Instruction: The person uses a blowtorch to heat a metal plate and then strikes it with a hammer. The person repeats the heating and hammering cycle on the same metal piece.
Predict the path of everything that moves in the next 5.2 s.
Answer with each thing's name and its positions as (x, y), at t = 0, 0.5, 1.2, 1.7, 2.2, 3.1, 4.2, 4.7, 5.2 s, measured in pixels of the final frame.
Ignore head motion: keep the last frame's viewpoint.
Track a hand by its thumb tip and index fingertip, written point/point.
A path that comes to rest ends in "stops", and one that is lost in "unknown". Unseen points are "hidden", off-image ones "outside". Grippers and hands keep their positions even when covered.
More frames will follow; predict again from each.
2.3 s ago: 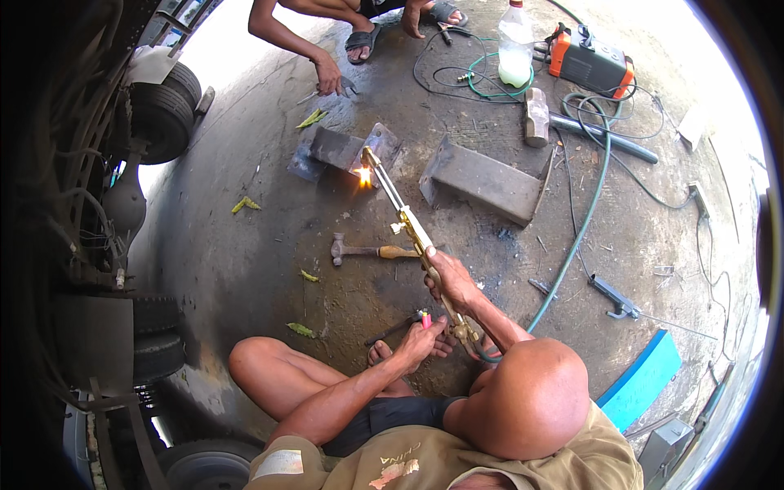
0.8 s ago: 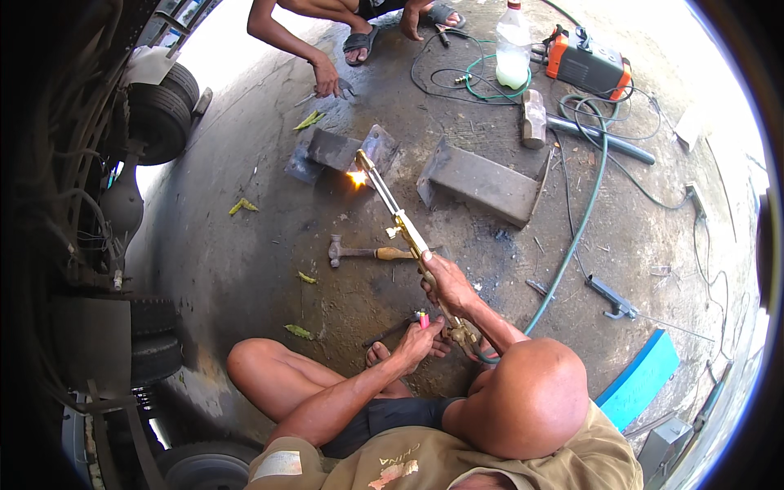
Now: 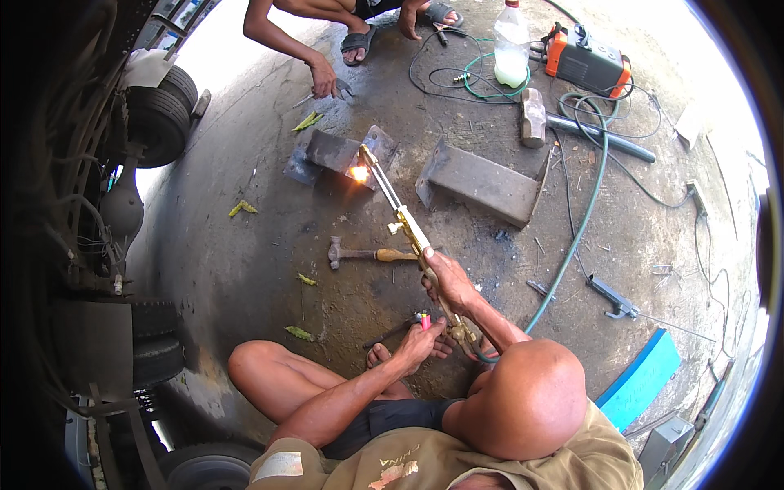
brass gas cutting torch: (415, 233) (417, 228) (417, 228) (420, 220) (419, 219) (417, 220) (419, 214) stops
right hand: (427, 248)/(424, 271) (429, 245)/(422, 263) (428, 245)/(421, 265) (429, 237)/(422, 256) (430, 237)/(422, 259) (428, 238)/(421, 259) (429, 231)/(420, 252) stops

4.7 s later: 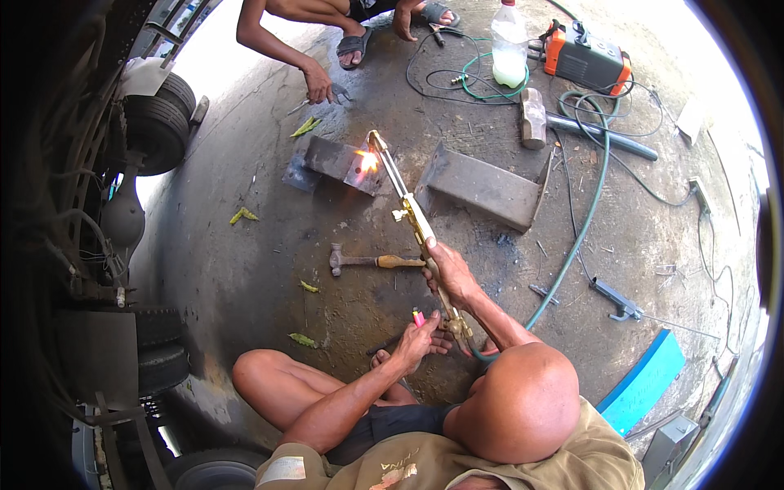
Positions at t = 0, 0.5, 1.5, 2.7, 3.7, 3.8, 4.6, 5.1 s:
brass gas cutting torch: (420, 220) (421, 219) (421, 215) (421, 234) (413, 242) stops
pink lighter: (419, 318) (419, 318) (418, 315) (426, 319) (432, 326) stops
left hand: (436, 311)/(447, 324) (437, 312)/(447, 324) (435, 308)/(448, 323) (441, 313)/(451, 326) (448, 323)/(454, 336) stops
right hand: (430, 238)/(420, 257) (431, 237)/(422, 258) (430, 233)/(423, 253) (432, 251)/(427, 271) (426, 261)/(424, 279) stops

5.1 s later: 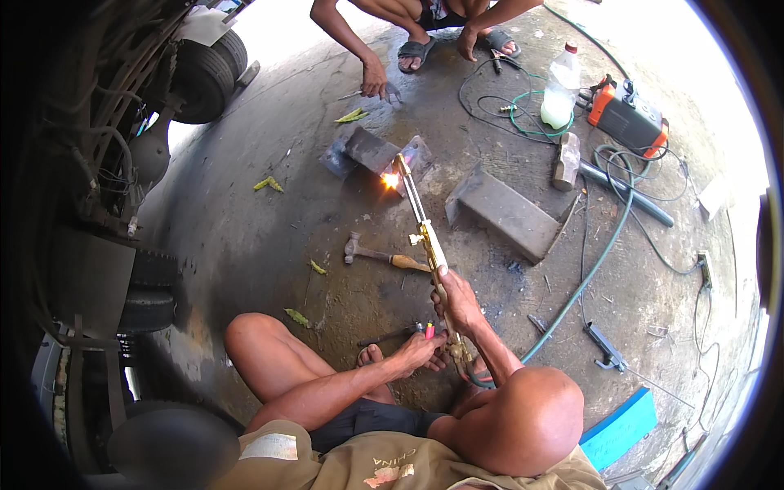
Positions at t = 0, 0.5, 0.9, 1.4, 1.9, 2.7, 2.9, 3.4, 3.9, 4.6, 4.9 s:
brass gas cutting torch: (434, 247) (433, 247) (435, 246) (435, 250) (438, 249) (437, 245) (440, 241) (439, 239) (443, 235) stops
pink lighter: (430, 331) (428, 327) (429, 328) (428, 328) (429, 328) (428, 328) (427, 324) (425, 322) (424, 319) stops
left hand: (446, 332)/(448, 348) (445, 328)/(448, 347) (447, 330)/(447, 350) (446, 330)/(447, 349) (446, 328)/(447, 347) (445, 329)/(448, 344) (444, 326)/(446, 343) (443, 323)/(444, 343) (442, 320)/(444, 339) stops
right hand: (441, 267)/(435, 285) (441, 267)/(435, 284) (442, 266)/(435, 284) (442, 269)/(435, 287) (444, 268)/(437, 286) (444, 266)/(436, 285) (445, 261)/(438, 280) (446, 258)/(439, 278) (448, 254)/(440, 274) stops

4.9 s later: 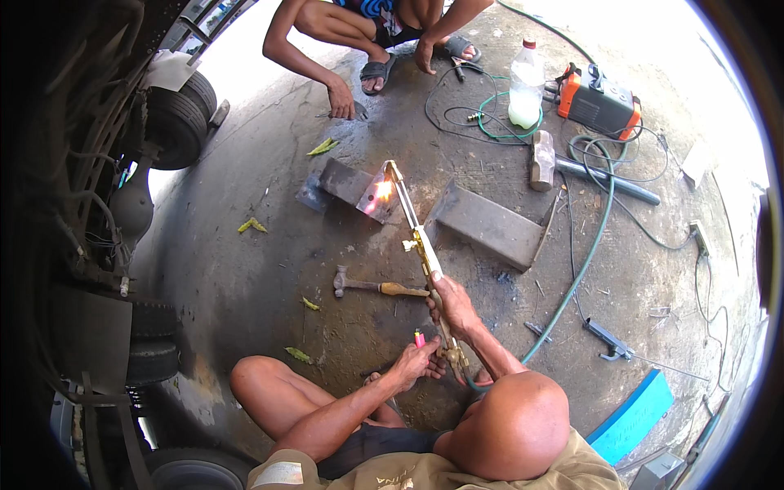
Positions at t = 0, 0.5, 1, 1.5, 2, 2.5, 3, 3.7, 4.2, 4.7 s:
brass gas cutting torch: (428, 252) (426, 253) (424, 252) (425, 252) (427, 250) (418, 260) (470, 253) (593, 286) (641, 265) (646, 292)
pink lighter: (419, 339) (420, 339) (421, 338) (423, 335) (421, 334) (417, 340) (438, 366) (617, 287) (628, 318) (470, 383)
left hand: (437, 336)/(442, 355) (436, 337)/(440, 355) (437, 336)/(441, 353) (439, 338)/(443, 352) (439, 337)/(443, 350) (438, 350)/(436, 360) (466, 359)/(466, 344) (610, 266)/(604, 259) (635, 302)/(634, 293) (456, 353)/(459, 340)
right hand: (434, 272)/(430, 291) (431, 272)/(426, 290) (431, 272)/(427, 290) (432, 272)/(428, 291) (433, 271)/(427, 288) (426, 278)/(419, 294) (492, 261)/(464, 283) (586, 314)/(582, 317) (613, 328)/(601, 335) (633, 316)/(626, 324)

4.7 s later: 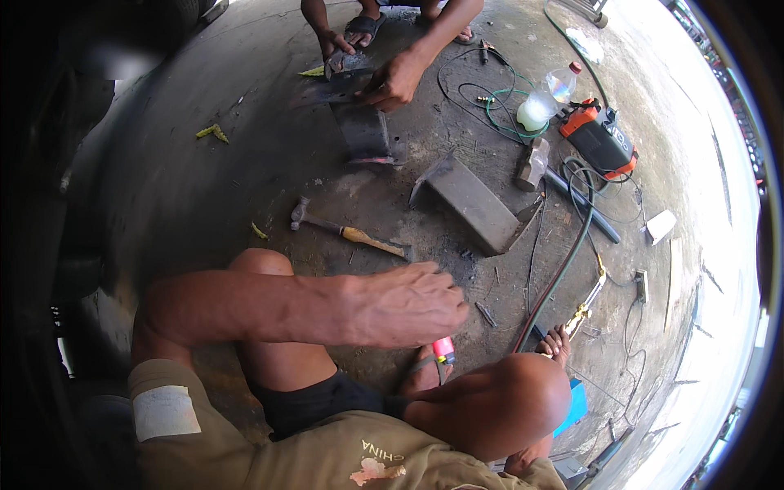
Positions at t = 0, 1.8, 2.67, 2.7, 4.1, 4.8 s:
brass gas cutting torch: (583, 309) (541, 329) stops
pink lighter: (443, 350) (223, 121) (225, 96) (214, 97) (275, 94) (269, 58)
ball-peen hammer with yellow grip: (345, 233) (341, 233) (325, 249) (327, 247) (374, 255) (348, 242)
left hand: (432, 318)/(439, 306) (244, 117)/(250, 130) (266, 89)/(269, 101) (264, 99)/(267, 110) (288, 90)/(281, 92) (260, 55)/(258, 56)
right hand: (568, 325)/(561, 330) (358, 250)/(363, 236) (314, 256)/(324, 262) (316, 254)/(327, 260) (369, 266)/(378, 291) (334, 253)/(337, 264)

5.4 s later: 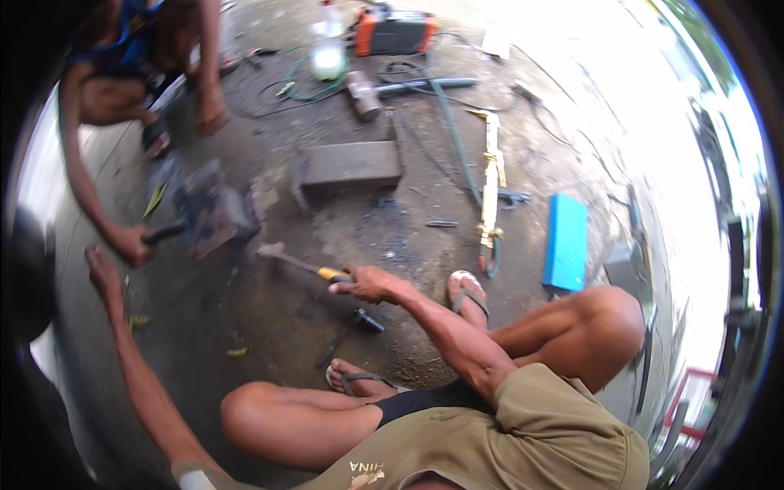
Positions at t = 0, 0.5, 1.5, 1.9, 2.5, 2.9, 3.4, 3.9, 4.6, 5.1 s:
ball-peen hammer with yellow grip: (322, 272) (321, 277) (291, 205) (369, 143) (298, 221) (371, 159) (298, 174) (322, 239) (445, 7) (291, 200)
steel adjustable wrench: (163, 234) (180, 228) (182, 233) (189, 229) (184, 221) (193, 217) (185, 221) (192, 218) (183, 225) (184, 221)
left hand: (96, 243)/(95, 240) (158, 257)/(156, 225) (163, 248)/(157, 246) (166, 253)/(158, 255) (156, 246)/(154, 247) (162, 247)/(159, 246) (155, 245)/(155, 244) (162, 247)/(162, 245) (158, 243)/(157, 244) (158, 245)/(156, 248)
right hand: (329, 289)/(342, 271) (323, 294)/(343, 303) (283, 234)/(299, 239) (296, 192)/(287, 156) (300, 249)/(314, 264) (312, 211)/(306, 197) (305, 216)/(311, 226) (312, 269)/(325, 267) (303, 109)/(283, 105) (300, 240)/(314, 253)

